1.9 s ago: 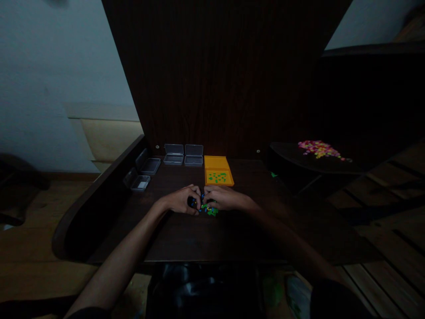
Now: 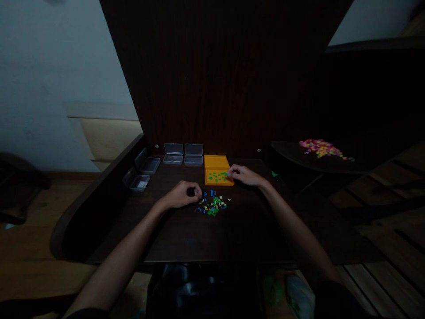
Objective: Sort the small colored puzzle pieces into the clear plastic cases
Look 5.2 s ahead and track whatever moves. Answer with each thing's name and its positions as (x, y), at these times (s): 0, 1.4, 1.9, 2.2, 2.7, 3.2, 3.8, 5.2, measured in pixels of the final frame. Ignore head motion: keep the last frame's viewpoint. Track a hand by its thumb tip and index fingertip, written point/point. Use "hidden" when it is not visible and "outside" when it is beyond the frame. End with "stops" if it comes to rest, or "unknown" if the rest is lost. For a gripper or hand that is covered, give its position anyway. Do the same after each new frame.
small green puzzle piece: (200, 197) (202, 183) (211, 178) (212, 178) (213, 177) hidden hidden hidden
small green puzzle piece: hidden hidden hidden hidden hidden hidden (215, 197) (228, 173)
left hand: (198, 198)/(200, 198) (201, 184)/(203, 183) (209, 178)/(212, 181) unknown
right hand: (228, 175)/(226, 177) (228, 177)/(228, 179) (229, 175)/(225, 175) (228, 176)/(226, 177) (228, 175)/(225, 174) (224, 189)/(219, 189) (218, 199)/(213, 200) (229, 173)/(228, 174)

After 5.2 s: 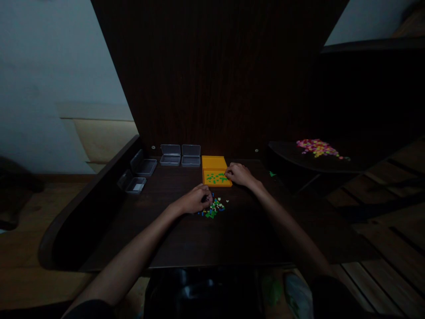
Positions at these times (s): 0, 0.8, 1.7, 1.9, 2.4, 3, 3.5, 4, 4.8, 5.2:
small green puzzle piece: hidden (210, 204) (211, 201) (211, 199) (208, 183) (206, 182) (200, 177) (201, 177) (204, 181) (216, 172)
left hand: (210, 203)/(211, 205) (211, 203)/(211, 204) (212, 204)/(212, 206) (212, 200)/(213, 200) (211, 185)/(204, 181) (208, 182)/(202, 179) (203, 176)/(202, 176) (204, 178)/(202, 175) (206, 181)/(200, 177) (207, 190)/(209, 191)
right hand: (227, 174)/(226, 175) (226, 174)/(224, 176) (225, 195)/(217, 194) (222, 194)/(215, 193) (211, 191)/(210, 187) (217, 180)/(214, 179) (227, 172)/(226, 173) (225, 171)/(221, 170) (208, 180)/(205, 179) (218, 172)/(216, 172)

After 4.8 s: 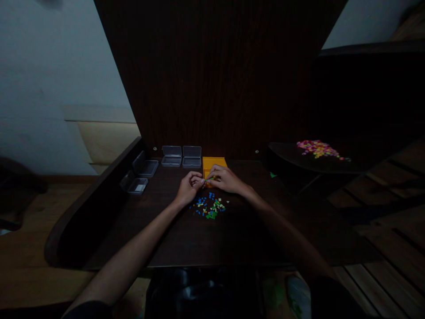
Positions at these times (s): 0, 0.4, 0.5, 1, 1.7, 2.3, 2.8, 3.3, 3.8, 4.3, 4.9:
small green puzzle piece: (205, 182) (217, 172) (216, 172) hidden hidden hidden hidden hidden hidden hidden hidden
left hand: (206, 181)/(201, 177) (208, 190)/(210, 191) (208, 191)/(210, 192) (208, 191)/(211, 191) (207, 191)/(211, 191) (207, 191)/(211, 191) (208, 191)/(212, 192) (207, 191)/(211, 191) (208, 200)/(214, 201) (209, 202)/(214, 199) (214, 205)/(217, 206)
right hand: (208, 180)/(206, 180) (219, 172)/(216, 173) (219, 173)/(216, 173) (228, 173)/(226, 174) (229, 174)/(228, 178) (229, 174)/(227, 176) (228, 176)/(223, 174) (227, 175)/(224, 174) (221, 196)/(216, 196) (221, 202)/(215, 202) (222, 201)/(216, 202)

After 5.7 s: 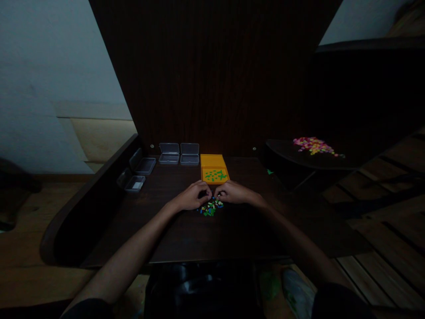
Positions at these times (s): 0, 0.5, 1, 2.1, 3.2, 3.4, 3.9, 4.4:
small green puzzle piece: (210, 197) (205, 179) (208, 169) (209, 168) (213, 166) (214, 170) hidden hidden
small green puzzle piece: hidden hidden hidden hidden (216, 200) (216, 200) (217, 196) (226, 175)
left hand: (210, 197)/(211, 198) (206, 181)/(207, 182) (204, 171)/(208, 173) (203, 170)/(208, 170) (208, 170)/(211, 166) (208, 174)/(213, 168) (208, 166)/(210, 165) (207, 181)/(211, 182)
right hand: (220, 198)/(216, 201) (218, 197)/(216, 200) (225, 173)/(223, 175) (220, 193)/(216, 193) (221, 202)/(218, 204) (220, 202)/(218, 204) (220, 199)/(218, 199) (228, 177)/(226, 179)

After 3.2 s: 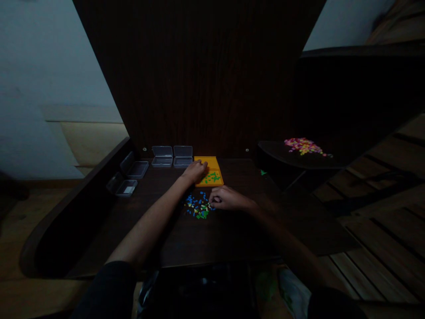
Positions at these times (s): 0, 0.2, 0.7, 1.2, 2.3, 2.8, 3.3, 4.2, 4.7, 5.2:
small green puzzle piece: (210, 202) (210, 203) (211, 199) (219, 177) (219, 176) hidden hidden hidden hidden hidden
left hand: (202, 172)/(205, 168) (202, 176)/(207, 170) (201, 168)/(203, 167) (200, 183)/(204, 184) (200, 187)/(205, 189) (205, 193)/(209, 193) (207, 195)/(210, 196) (203, 214)/(210, 211) (203, 213)/(209, 215) (205, 211)/(207, 213)
right hand: (214, 204)/(212, 206) (214, 204)/(212, 206) (214, 201)/(211, 201) (222, 179)/(219, 181) (222, 179)/(221, 181) (220, 193)/(218, 196) (220, 181)/(218, 182) (217, 194)/(214, 193) (219, 209)/(216, 210) (219, 210)/(216, 210)

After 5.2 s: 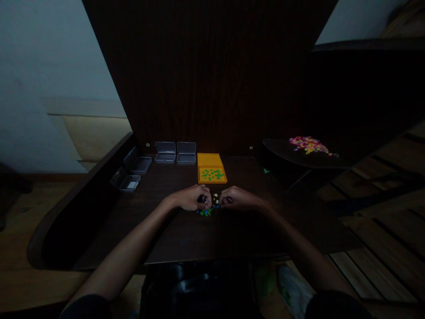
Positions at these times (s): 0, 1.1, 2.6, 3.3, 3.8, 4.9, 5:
small green puzzle piece: (210, 207) (203, 179) (203, 178) (204, 169) hidden hidden hidden
small green puzzle piece: hidden hidden hidden hidden (206, 199) (196, 169) (196, 168)
left hand: (208, 208)/(210, 210) (204, 183)/(205, 178) (203, 180)/(202, 173) (194, 177)/(197, 170) (203, 201)/(208, 199) (196, 169)/(198, 171) (196, 167)/(197, 169)
right hand: (222, 207)/(219, 207) (225, 177)/(220, 176) (205, 179)/(203, 179) (206, 170)/(202, 169) (215, 197)/(209, 198) (213, 213)/(209, 214) (212, 213)/(210, 215)

